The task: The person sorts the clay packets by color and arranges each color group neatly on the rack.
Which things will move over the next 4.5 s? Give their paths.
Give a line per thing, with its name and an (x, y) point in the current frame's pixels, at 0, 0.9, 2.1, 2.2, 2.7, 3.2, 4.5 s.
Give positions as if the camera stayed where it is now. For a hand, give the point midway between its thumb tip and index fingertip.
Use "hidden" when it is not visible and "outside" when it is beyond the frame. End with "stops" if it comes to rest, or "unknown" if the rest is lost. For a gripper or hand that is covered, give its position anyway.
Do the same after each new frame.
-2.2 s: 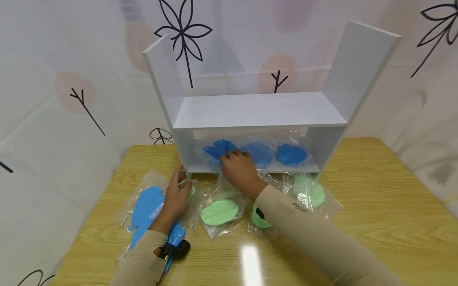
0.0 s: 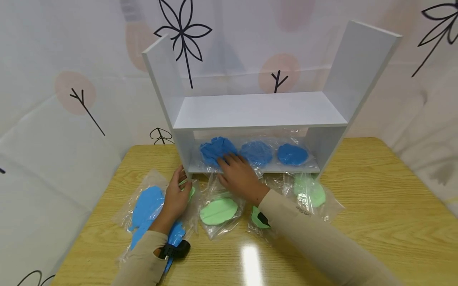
left hand: (194, 172) (194, 172) (194, 172) (194, 172) (194, 172) (194, 171) (170, 174)
right hand: (223, 166) (273, 175) (345, 149) (342, 149) (337, 152) stops

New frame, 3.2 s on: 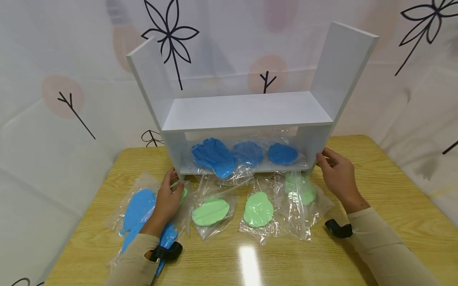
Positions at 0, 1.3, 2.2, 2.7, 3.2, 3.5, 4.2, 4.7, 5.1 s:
large square blue clay packet: (167, 238) (167, 238) (153, 250) (152, 251) (148, 251) (146, 251) (137, 235) (148, 225) (169, 216)
left hand: (185, 173) (161, 176) (155, 228) (154, 228) (148, 234) (147, 234) (135, 211) (144, 202) (164, 196)

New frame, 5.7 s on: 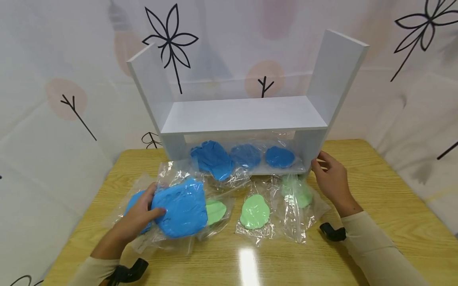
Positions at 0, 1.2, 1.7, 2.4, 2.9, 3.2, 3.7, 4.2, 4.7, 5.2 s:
large square blue clay packet: (180, 209) (213, 173) (222, 164) (223, 162) (226, 161) (228, 160) stops
left hand: (170, 194) (202, 172) (212, 165) (214, 168) (219, 166) (218, 165) (218, 164) (217, 168) (187, 180) (150, 189)

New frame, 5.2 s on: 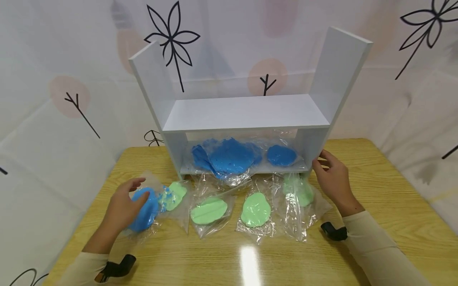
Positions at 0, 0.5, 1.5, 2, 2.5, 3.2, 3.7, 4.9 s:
oval blue clay packet: (145, 211) (142, 209) (141, 209) (141, 213) (139, 216) (140, 218) (157, 216) (240, 175)
left hand: (152, 186) (142, 196) (141, 202) (141, 203) (140, 205) (142, 205) (161, 200) (233, 166)

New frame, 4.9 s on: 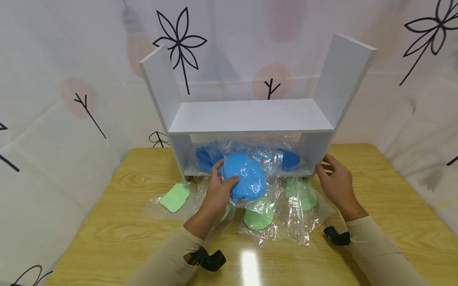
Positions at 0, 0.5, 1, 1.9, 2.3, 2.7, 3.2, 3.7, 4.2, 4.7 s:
oval blue clay packet: (244, 177) (257, 167) (266, 159) (274, 157) (276, 157) stops
left hand: (236, 168) (249, 165) (259, 160) (269, 156) (269, 157) (268, 164) (249, 170) (191, 165) (175, 165) (185, 168)
right hand: (325, 158) (325, 158) (326, 158) (325, 158) (325, 158) (324, 158) (325, 158) (325, 158) (336, 156) (290, 179)

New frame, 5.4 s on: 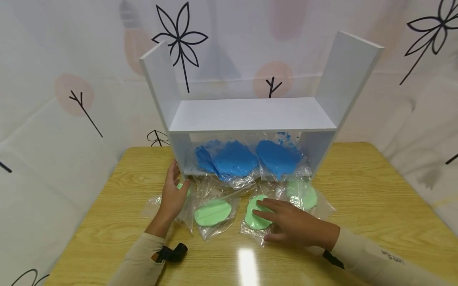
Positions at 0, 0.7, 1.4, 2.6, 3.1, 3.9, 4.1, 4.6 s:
round green clay packet: (259, 212) (258, 224) (258, 234) (261, 238) (266, 216) (288, 152) (300, 128) (293, 101)
right hand: (264, 226) (263, 242) (263, 243) (272, 240) (276, 218) (301, 158) (313, 136) (305, 103)

